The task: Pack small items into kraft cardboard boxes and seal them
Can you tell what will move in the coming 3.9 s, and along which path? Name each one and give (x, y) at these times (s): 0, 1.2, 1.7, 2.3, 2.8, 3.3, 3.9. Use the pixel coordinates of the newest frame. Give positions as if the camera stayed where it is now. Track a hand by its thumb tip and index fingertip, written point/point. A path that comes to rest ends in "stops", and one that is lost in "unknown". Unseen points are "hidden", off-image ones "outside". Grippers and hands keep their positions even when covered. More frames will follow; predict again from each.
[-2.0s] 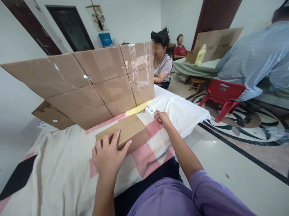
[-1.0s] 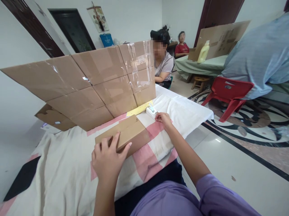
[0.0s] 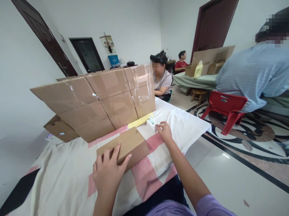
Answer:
right hand: (159, 126)/(155, 125) (158, 126)/(155, 126) (160, 126)/(158, 126) (157, 126)/(158, 130) (157, 127)/(157, 129) (155, 126)/(156, 127) (155, 126)/(157, 130)

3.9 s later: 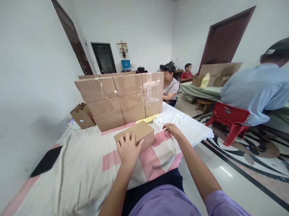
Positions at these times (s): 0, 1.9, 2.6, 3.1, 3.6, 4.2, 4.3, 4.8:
closed kraft cardboard box: (137, 136) (133, 139) (130, 136) hidden hidden (129, 129) (129, 129) (127, 136)
piece of clear tape: hidden hidden hidden (80, 121) (82, 121) (136, 123) (138, 125) (142, 129)
left hand: (140, 140)/(133, 133) (143, 145)/(138, 136) (102, 132)/(105, 130) (84, 120)/(80, 121) (85, 117)/(85, 119) (135, 123)/(135, 124) (137, 125)/(137, 126) (123, 126)/(123, 124)
right hand: (162, 124)/(163, 127) (152, 128)/(153, 124) (137, 137)/(141, 122) unknown

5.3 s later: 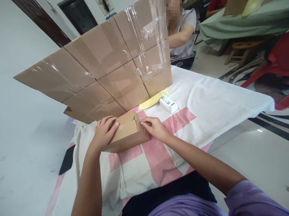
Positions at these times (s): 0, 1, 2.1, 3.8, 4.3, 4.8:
closed kraft cardboard box: (126, 133) (126, 133) (237, 107) hidden (126, 80) hidden
open kraft box with notched flaps: (72, 113) (72, 113) (72, 113) (62, 115) (91, 143) (136, 120)
purple tissue pack: hidden hidden hidden (63, 125) (88, 119) (119, 113)
left hand: (117, 123)/(118, 119) (117, 123)/(119, 120) (96, 132)/(100, 132) (63, 123)/(66, 124) unknown
right hand: (141, 123)/(141, 127) (144, 123)/(152, 132) (240, 130)/outside (70, 123)/(66, 114) (90, 170)/(85, 172) (92, 167)/(93, 170)

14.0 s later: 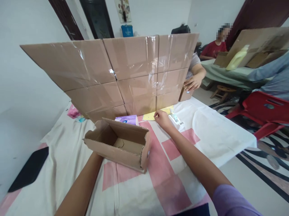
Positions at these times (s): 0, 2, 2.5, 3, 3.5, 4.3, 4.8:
open kraft box with notched flaps: hidden hidden hidden (127, 157) (134, 175) (129, 173) (129, 169)
purple tissue pack: (126, 121) (126, 121) (128, 120) (143, 91) (128, 139) (125, 149) (124, 149)
right hand: (157, 117)/(154, 117) (145, 117)/(141, 113) (135, 123)/(133, 113) (157, 96)/(155, 90) (165, 150)/(152, 124) (137, 141)/(129, 127) (133, 144)/(126, 123)

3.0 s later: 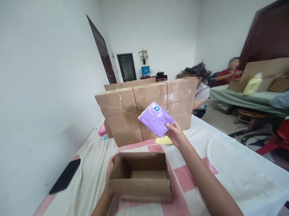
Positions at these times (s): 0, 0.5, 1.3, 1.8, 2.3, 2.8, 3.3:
open kraft box with notched flaps: (141, 176) (147, 190) (144, 187) (144, 184) (144, 191) (146, 200) (145, 191)
purple tissue pack: (156, 119) (145, 154) (141, 164) (140, 164) (139, 166) (142, 171) (140, 177)
left hand: (110, 160)/(118, 153) (133, 188)/(137, 179) (135, 201)/(139, 197) (136, 197)/(140, 193) (133, 205)/(138, 202) outside/(142, 213) outside/(142, 212)
right hand: (166, 124)/(165, 119) (167, 159)/(161, 145) (151, 156)/(146, 146) (149, 157)/(144, 143) (147, 160)/(142, 147) (152, 164)/(146, 155) (148, 170)/(149, 165)

